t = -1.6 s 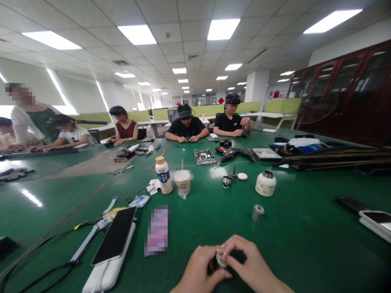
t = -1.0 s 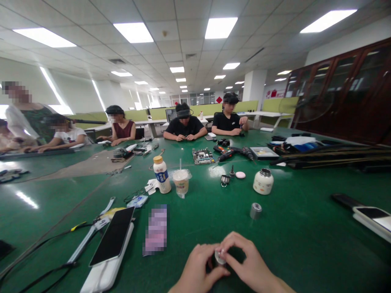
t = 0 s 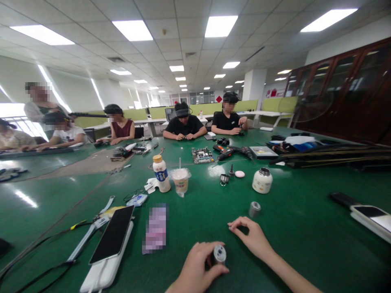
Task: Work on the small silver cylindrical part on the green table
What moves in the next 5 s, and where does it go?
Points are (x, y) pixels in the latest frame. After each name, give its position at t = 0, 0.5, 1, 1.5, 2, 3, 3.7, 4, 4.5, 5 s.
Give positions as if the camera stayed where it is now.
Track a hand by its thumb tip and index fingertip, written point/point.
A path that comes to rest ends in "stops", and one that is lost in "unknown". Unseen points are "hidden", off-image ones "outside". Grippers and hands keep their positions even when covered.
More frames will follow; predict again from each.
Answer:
left hand: (228, 273)/(225, 247) (229, 272)/(226, 251) (229, 273)/(225, 249) (229, 274)/(226, 247) (230, 274)/(225, 252) (229, 273)/(225, 247) (227, 272)/(225, 250) (229, 272)/(226, 249) (229, 275)/(218, 240) (222, 252)/(225, 251)
right hand: (230, 226)/(232, 230) (221, 251)/(224, 255) (223, 239)/(226, 242) (230, 229)/(231, 227) (220, 252)/(220, 253) (230, 227)/(233, 229) (219, 251)/(221, 259) (220, 249)/(223, 252) (223, 258)/(219, 242) (220, 265)/(213, 252)

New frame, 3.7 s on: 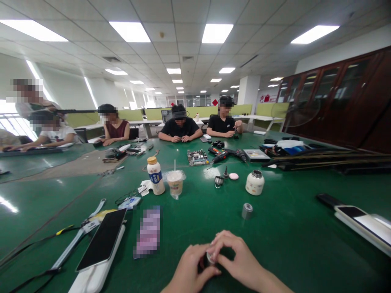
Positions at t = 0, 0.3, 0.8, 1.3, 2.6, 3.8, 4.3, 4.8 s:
left hand: (220, 273)/(218, 251) (221, 273)/(219, 251) (221, 276)/(211, 241) (215, 254)/(217, 253) (212, 253)/(213, 251) (210, 253)/(220, 254) (211, 255)/(220, 238) (210, 261)/(215, 230)
right hand: (212, 252)/(214, 260) (212, 251)/(216, 253) (215, 259)/(212, 243) (212, 266)/(206, 254) (211, 267)/(206, 248) (211, 267)/(206, 252) (210, 268)/(205, 248) (208, 274)/(202, 251)

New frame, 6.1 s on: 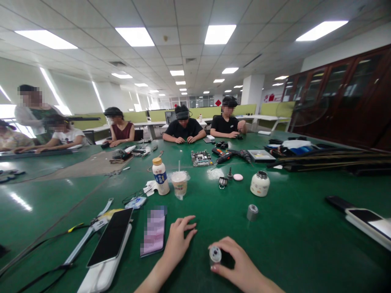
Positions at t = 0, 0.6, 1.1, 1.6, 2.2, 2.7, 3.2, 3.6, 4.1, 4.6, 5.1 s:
left hand: (193, 231)/(195, 218) (216, 252)/(217, 238) (217, 265)/(217, 232) (213, 253)/(216, 236) (198, 236)/(201, 225) (214, 251)/(216, 240) (208, 250)/(218, 237) (209, 247)/(214, 232) (208, 239)/(209, 231) (198, 231)/(198, 225) (213, 248)/(211, 238)
right hand: (212, 270)/(209, 252) (212, 271)/(209, 251) (212, 267)/(210, 253) (210, 268)/(208, 249) (208, 261)/(207, 246) stops

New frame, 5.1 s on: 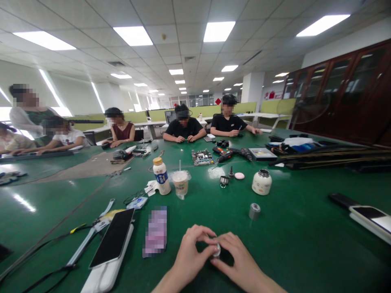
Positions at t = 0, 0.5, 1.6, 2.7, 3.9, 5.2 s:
left hand: (216, 248)/(214, 237) (216, 252)/(210, 230) (197, 228)/(198, 221) (213, 246)/(218, 245) (211, 249)/(219, 235) (197, 229)/(200, 227)

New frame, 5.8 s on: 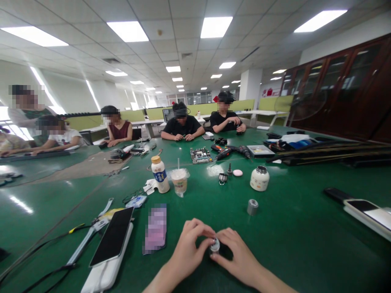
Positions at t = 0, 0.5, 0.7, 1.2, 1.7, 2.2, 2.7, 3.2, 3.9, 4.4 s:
small silver cylindrical part: (214, 246) (216, 245) (215, 246) (215, 246) (214, 245) (213, 245) hidden hidden (213, 235) (213, 230)
left hand: (211, 240)/(215, 239) (216, 246)/(218, 234) (215, 246)/(214, 234) (210, 241)/(217, 237) (198, 230)/(201, 223) (188, 231)/(182, 212) (194, 238)/(203, 228) (200, 235)/(209, 228) (207, 231)/(209, 226) (211, 226)/(208, 222)

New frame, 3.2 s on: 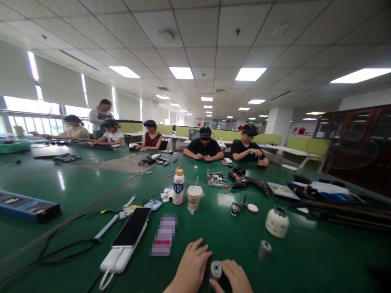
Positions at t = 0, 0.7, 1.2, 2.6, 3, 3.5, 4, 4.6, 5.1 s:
left hand: (204, 257)/(214, 253) (213, 253)/(216, 249) (217, 250)/(215, 245) (213, 244)/(211, 241) (203, 242)/(206, 234) (213, 246)/(214, 246) (213, 249)/(217, 247) (217, 251)/(216, 240) (218, 250)/(217, 245)

